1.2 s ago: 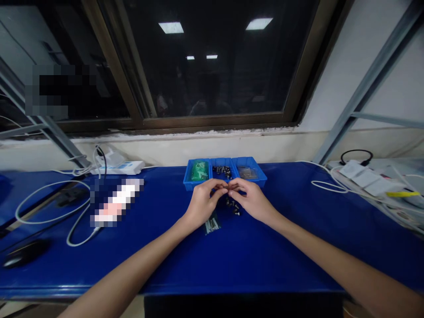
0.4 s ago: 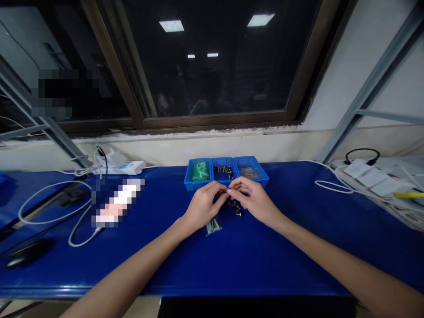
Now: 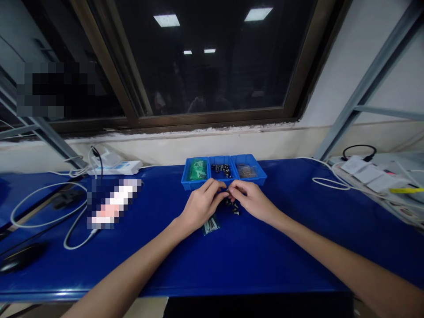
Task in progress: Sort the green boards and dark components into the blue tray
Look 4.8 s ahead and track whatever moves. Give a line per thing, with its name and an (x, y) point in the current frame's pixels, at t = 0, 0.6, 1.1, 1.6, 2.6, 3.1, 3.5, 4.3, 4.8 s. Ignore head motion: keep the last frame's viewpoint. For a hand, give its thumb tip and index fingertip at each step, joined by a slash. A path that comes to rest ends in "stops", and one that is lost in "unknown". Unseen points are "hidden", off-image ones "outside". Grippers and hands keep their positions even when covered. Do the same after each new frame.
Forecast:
left hand: (227, 195)/(227, 190) (224, 195)/(228, 193) (224, 194)/(224, 191) (215, 192)/(219, 189) (220, 196)/(222, 195) (221, 195)/(225, 192) (223, 191)/(223, 191) (222, 191)/(226, 186) (223, 195)/(225, 195)
right hand: (229, 190)/(230, 198) (227, 192)/(230, 194) (229, 184)/(231, 188) (230, 190)/(227, 192) (226, 195)/(225, 196) (228, 193)/(225, 193) (226, 194)/(223, 193) (226, 190)/(226, 196) (224, 193)/(228, 195)

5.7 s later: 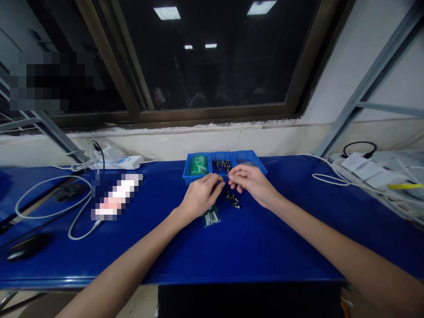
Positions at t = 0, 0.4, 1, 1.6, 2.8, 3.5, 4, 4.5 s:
right hand: (229, 175)/(229, 175) (232, 178)/(230, 180) (229, 193)/(227, 194) (227, 188)/(227, 193) (234, 180)/(232, 180) (231, 182)/(229, 178) (231, 178)/(230, 181) (231, 182)/(232, 188)

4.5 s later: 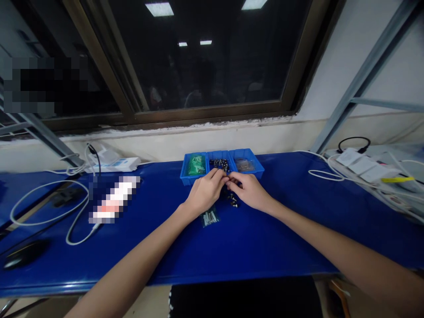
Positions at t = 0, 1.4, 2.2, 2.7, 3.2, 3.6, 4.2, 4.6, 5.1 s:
small dark component: (228, 178) (226, 177) (227, 178) (225, 162) hidden hidden hidden hidden hidden
left hand: (226, 179)/(225, 180) (225, 177)/(222, 185) (225, 180)/(225, 185) (218, 170)/(218, 174) (218, 178)/(220, 178) (218, 190)/(219, 193) (223, 187)/(220, 187) (221, 184)/(218, 186) (225, 182)/(224, 182)
right hand: (228, 182)/(229, 188) (227, 184)/(227, 181) (230, 183)/(227, 179) (227, 166)/(225, 164) (232, 188)/(223, 190) (229, 190)/(223, 195) (228, 185)/(225, 186) (228, 184)/(223, 184) (229, 179)/(229, 182)

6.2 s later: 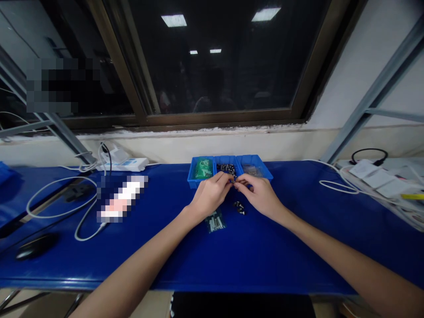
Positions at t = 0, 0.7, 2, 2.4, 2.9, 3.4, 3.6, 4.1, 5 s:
left hand: (230, 183)/(232, 180) (233, 184)/(232, 184) (227, 177)/(226, 177) (229, 188)/(230, 188) (233, 207)/(232, 204) (229, 203)/(229, 205) (229, 200)/(229, 202) (230, 192)/(232, 194) (235, 191)/(231, 193)
right hand: (236, 184)/(234, 186) (235, 187)/(236, 194) (235, 177)/(237, 181) (239, 190)/(239, 194) (242, 203)/(240, 205) (239, 200)/(238, 205) (237, 198)/(235, 203) (236, 193)/(234, 195) (237, 187)/(235, 190)

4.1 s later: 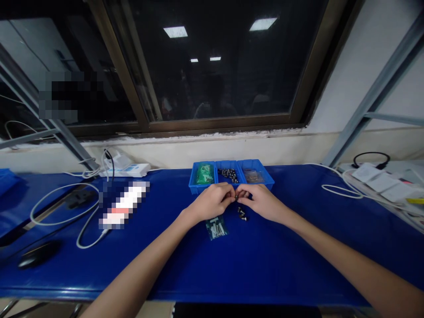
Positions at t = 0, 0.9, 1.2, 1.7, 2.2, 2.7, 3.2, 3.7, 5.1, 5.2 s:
small dark component: (236, 197) (236, 194) (237, 194) (236, 189) (238, 188) (236, 185) (238, 188) (236, 188) hidden hidden
left hand: (232, 198)/(233, 200) (236, 196)/(232, 198) (235, 194)/(231, 197) (234, 194)/(233, 192) (234, 192)/(232, 192) (233, 190)/(235, 187) (236, 192)/(232, 192) (234, 192)/(234, 190) (239, 215)/(234, 209) (238, 213)/(234, 210)
right hand: (238, 199)/(236, 200) (239, 192)/(237, 195) (239, 196)/(235, 194) (237, 190)/(238, 196) (239, 192)/(239, 197) (239, 189)/(237, 194) (239, 192)/(235, 191) (237, 189)/(239, 196) (242, 211)/(243, 212) (241, 210)/(242, 213)

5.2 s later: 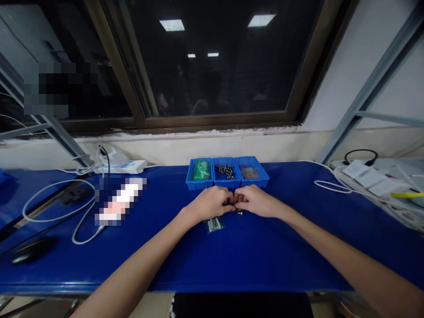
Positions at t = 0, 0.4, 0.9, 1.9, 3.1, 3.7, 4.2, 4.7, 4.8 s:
small dark component: hidden (233, 201) (233, 189) (232, 187) (231, 182) (231, 170) hidden hidden hidden
small dark component: hidden hidden hidden hidden hidden (231, 202) (231, 197) (231, 192) (231, 193)
left hand: (234, 208)/(230, 206) (230, 205)/(228, 203) (232, 194)/(230, 192) (233, 191)/(228, 194) (230, 184)/(227, 190) (226, 185)/(224, 186) (230, 203)/(229, 201) (229, 195)/(228, 192) (230, 194)/(228, 191)
right hand: (237, 205)/(238, 208) (236, 201)/(235, 204) (236, 193)/(232, 193) (235, 190)/(232, 190) (232, 188)/(231, 184) (236, 171)/(234, 159) (238, 199)/(238, 203) (235, 193)/(233, 198) (234, 192)/(233, 197)

